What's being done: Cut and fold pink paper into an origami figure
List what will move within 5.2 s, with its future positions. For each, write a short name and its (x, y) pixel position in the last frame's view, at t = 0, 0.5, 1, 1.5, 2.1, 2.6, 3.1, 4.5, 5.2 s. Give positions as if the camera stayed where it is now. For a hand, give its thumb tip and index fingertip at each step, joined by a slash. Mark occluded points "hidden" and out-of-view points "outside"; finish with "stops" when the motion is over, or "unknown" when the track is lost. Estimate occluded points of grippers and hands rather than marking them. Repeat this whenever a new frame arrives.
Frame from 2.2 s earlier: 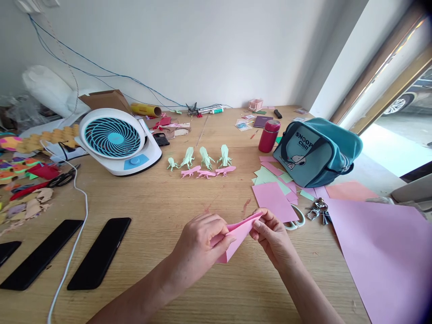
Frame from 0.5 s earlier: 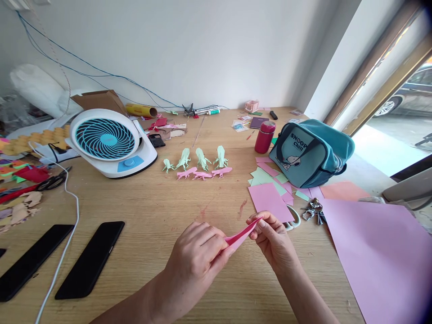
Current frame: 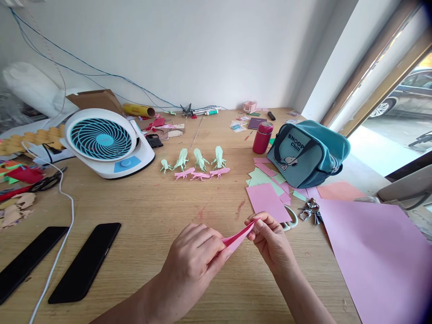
folded pink paper: (236, 239) (237, 240) (228, 243) (218, 232) (210, 243) (211, 244) (211, 244) (197, 234) (196, 237)
left hand: (224, 244)/(222, 261) (226, 244)/(222, 261) (219, 236)/(219, 248) (211, 224)/(209, 230) (208, 232)/(204, 234) (209, 234)/(204, 235) (208, 235)/(204, 229) (225, 280)/(221, 239) unknown
right hand: (257, 220)/(255, 222) (257, 220)/(255, 223) (257, 220)/(256, 228) (245, 222)/(247, 228) (232, 241)/(229, 245) (231, 243)/(232, 251) (232, 244)/(227, 245) stops

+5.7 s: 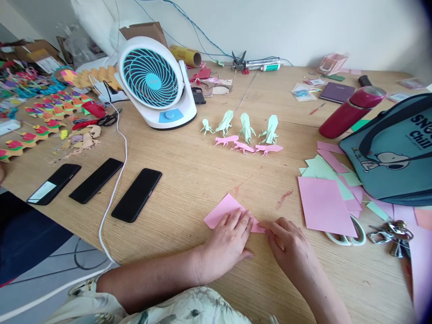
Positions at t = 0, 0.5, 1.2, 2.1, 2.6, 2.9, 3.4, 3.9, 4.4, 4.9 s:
folded pink paper: (227, 207) (229, 209) (228, 209) (227, 209) (227, 209) (226, 208) (227, 209) (226, 211) (233, 216) (229, 213)
left hand: (252, 255)/(254, 220) (254, 256)/(256, 223) (254, 264)/(257, 225) (253, 269)/(250, 221) (252, 272)/(254, 223) (253, 276)/(254, 224) (255, 279)/(255, 225) (255, 274)/(252, 222) (228, 257)/(236, 224) (244, 287)/(242, 230)
right hand: (269, 232)/(258, 227) (286, 249)/(275, 231) (278, 257)/(267, 231) (263, 253)/(261, 227) (260, 255)/(258, 229) (261, 256)/(256, 230) (258, 259)/(258, 232) (246, 257)/(254, 226) (243, 260)/(250, 230) (243, 259)/(245, 230)

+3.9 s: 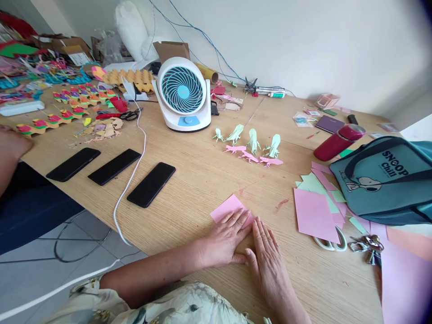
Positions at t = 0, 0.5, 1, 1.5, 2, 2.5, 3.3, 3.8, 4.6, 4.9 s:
folded pink paper: (231, 207) (238, 212) (234, 210) (234, 209) (235, 212) (235, 214) (232, 211) (235, 214) (239, 214) (241, 215)
left hand: (253, 263)/(253, 220) (231, 247)/(241, 217) (243, 273)/(244, 225) (238, 271)/(240, 225) (235, 267)/(236, 225) (223, 266)/(227, 222) (222, 266)/(227, 224) (224, 231)/(224, 209) (229, 223)/(225, 207) (228, 223)/(228, 199)
right hand: (246, 249)/(255, 222) (243, 252)/(252, 225) (242, 252)/(247, 225) (243, 250)/(250, 225) (248, 250)/(257, 226) (249, 251)/(264, 228) (237, 242)/(246, 218) (249, 235)/(255, 214) (252, 231)/(247, 212) (254, 228)/(253, 213)

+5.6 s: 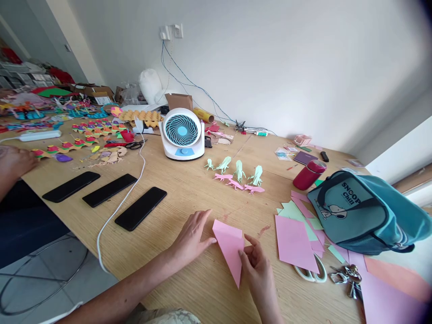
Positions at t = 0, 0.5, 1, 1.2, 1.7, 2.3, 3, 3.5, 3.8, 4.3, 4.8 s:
folded pink paper: (230, 248) (231, 239) (248, 233) (248, 235) (248, 237) (246, 238) (245, 238) (249, 238) (249, 238) (250, 227) (252, 225)
left hand: (212, 237)/(213, 212) (231, 232)/(232, 232) (244, 228)/(246, 232) (239, 225)/(243, 229) (238, 224)/(239, 233) (243, 232)/(240, 239) (246, 240)/(247, 239) (247, 242)/(247, 243) (246, 244)/(249, 242) (244, 239)/(240, 242) (246, 242)/(238, 242)
right hand: (240, 249)/(243, 236) (242, 249)/(247, 234) (253, 243)/(250, 241) (252, 244)/(248, 248) (252, 244)/(248, 242) (248, 244)/(244, 245) (246, 247)/(241, 244) (250, 246)/(244, 243) (252, 246)/(247, 243) (241, 247)/(241, 253) (241, 248)/(243, 250)

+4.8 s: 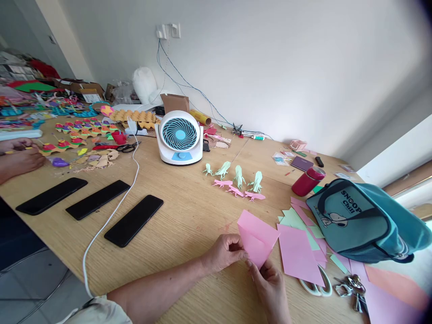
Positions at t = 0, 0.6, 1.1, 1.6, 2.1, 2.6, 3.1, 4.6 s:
folded pink paper: (257, 238) (257, 244) (256, 244) (254, 242) (250, 237) (249, 236) (249, 236) (253, 252)
left hand: (252, 257)/(242, 257) (252, 262)/(248, 260) (251, 255)/(242, 258) (242, 233)/(237, 242) (235, 224)/(233, 235) (234, 223)/(230, 234) (233, 223)/(230, 233) (242, 233)/(239, 242)
right hand: (246, 263)/(247, 265) (246, 264)/(254, 281) (244, 265)/(254, 279) (248, 265)/(252, 276) (249, 264)/(256, 279) (249, 267)/(262, 283) (252, 270)/(261, 286) (258, 261)/(254, 247)

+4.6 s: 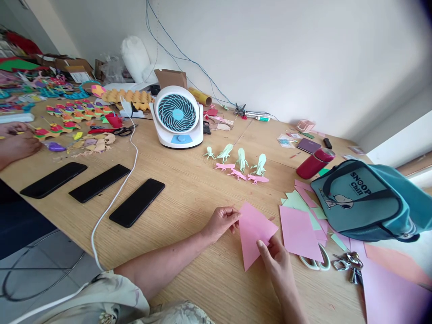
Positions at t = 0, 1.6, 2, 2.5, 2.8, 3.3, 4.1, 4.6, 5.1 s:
folded pink paper: (254, 232) (254, 248) (246, 264) (259, 234) (262, 232) (262, 232) (264, 235) (257, 239) (254, 237)
left hand: (244, 214)/(241, 223) (251, 243)/(248, 238) (254, 256)/(249, 253) unknown
right hand: (259, 241)/(256, 227) (261, 246)/(251, 236) (255, 253)/(250, 253) (269, 242)/(269, 235) (270, 242)/(270, 239) (266, 243)/(265, 247) (270, 245)/(270, 242) (264, 249)/(268, 242) (260, 249)/(261, 240)

